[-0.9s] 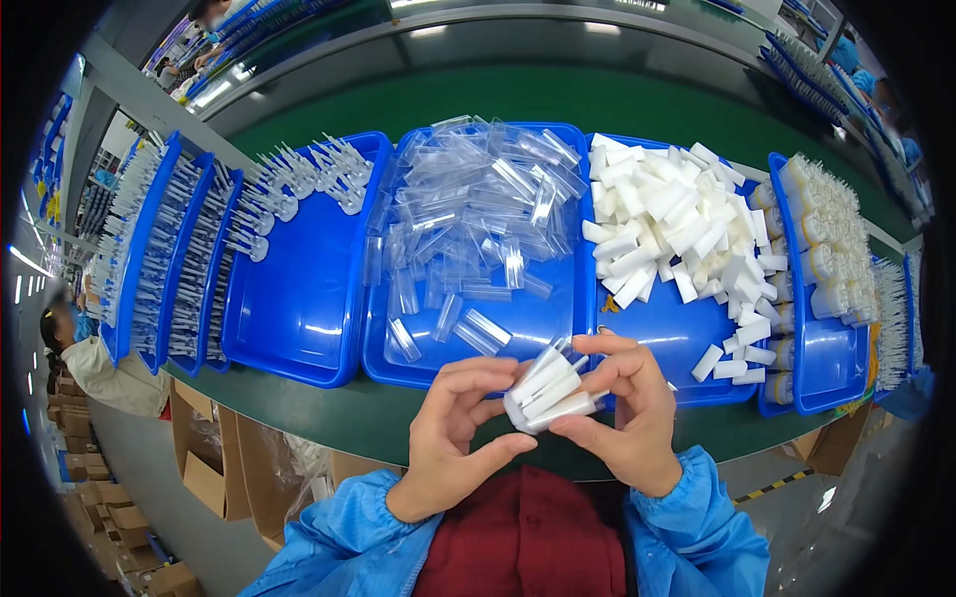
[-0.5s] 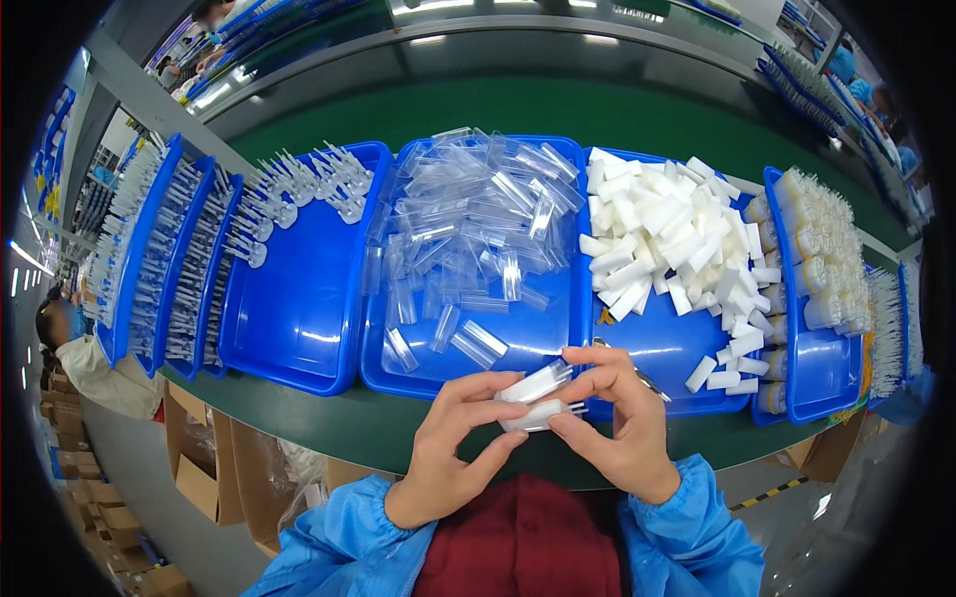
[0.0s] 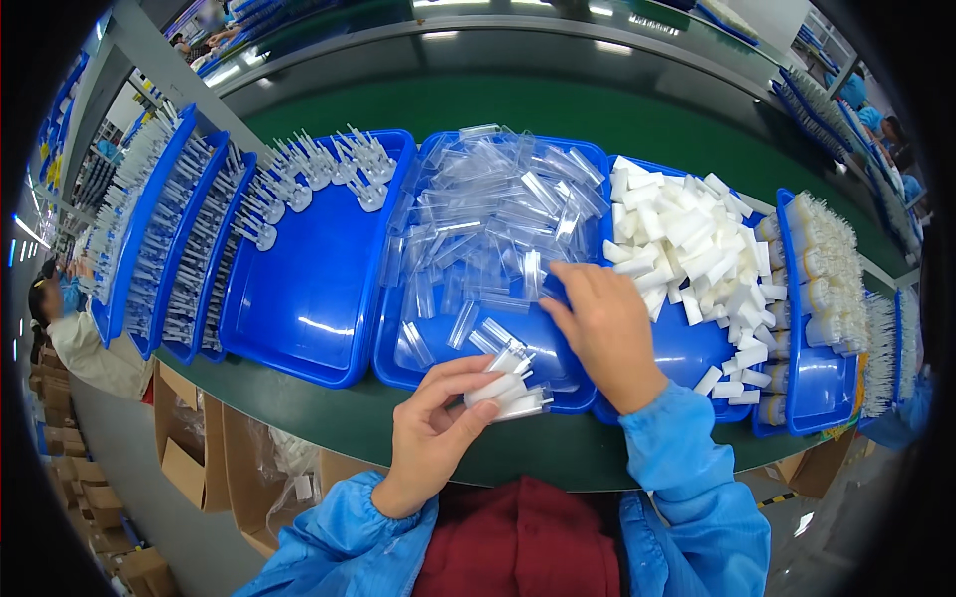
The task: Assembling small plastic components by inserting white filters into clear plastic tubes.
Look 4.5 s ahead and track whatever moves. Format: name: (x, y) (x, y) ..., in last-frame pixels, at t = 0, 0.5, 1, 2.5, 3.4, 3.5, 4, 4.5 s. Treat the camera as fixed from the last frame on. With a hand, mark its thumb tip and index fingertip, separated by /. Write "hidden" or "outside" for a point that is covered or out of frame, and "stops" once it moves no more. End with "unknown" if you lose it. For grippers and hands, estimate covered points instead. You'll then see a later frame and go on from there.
white filter and clear tube assembly: (505, 388) (514, 389) (543, 397) (563, 425) (562, 446) (573, 434) (543, 388) (534, 400)
clear plastic tube: hidden (605, 344) (599, 386) hidden hidden hidden hidden hidden
left hand: (492, 409)/(494, 376) (503, 410)/(508, 380) (535, 414)/(540, 383) (546, 418)/(578, 404) (569, 454)/(580, 418) (579, 456)/(584, 423) (578, 414)/(566, 400) (574, 421)/(557, 418)
right hand: (558, 301)/(561, 274) (587, 359)/(599, 320) (574, 389)/(607, 367) (560, 445)/(575, 387) (556, 475)/(582, 403) (568, 480)/(605, 399) (860, 399)/(862, 394) (866, 373)/(867, 370)

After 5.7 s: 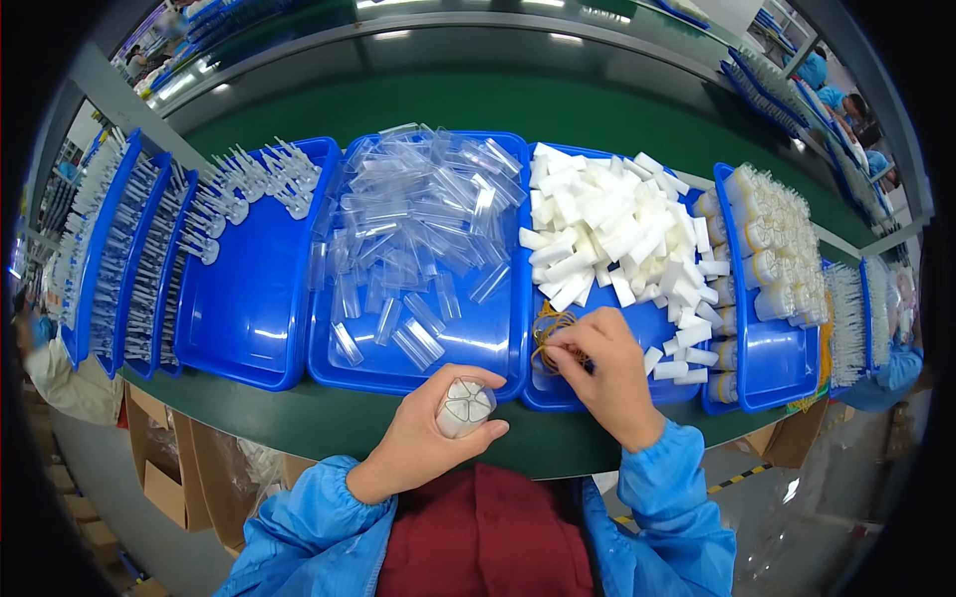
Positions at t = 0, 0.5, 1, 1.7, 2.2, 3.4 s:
white filter and clear tube assembly: (465, 407) (493, 364) (533, 423) (520, 437) (500, 403) (575, 392)
single yellow rubber band: hidden (542, 367) (514, 427) (560, 384) (521, 451) (568, 390)
left hand: (504, 426)/(493, 391) (546, 384)/(525, 360) (559, 447)/(553, 415) (560, 458)/(556, 406) (541, 446)/(546, 424) (544, 441)/(516, 337)
right hand: (555, 355)/(557, 337) (564, 373)/(574, 368) (512, 467)/(510, 387) (570, 365)/(593, 282) (554, 524)/(531, 504) (551, 410)/(591, 377)

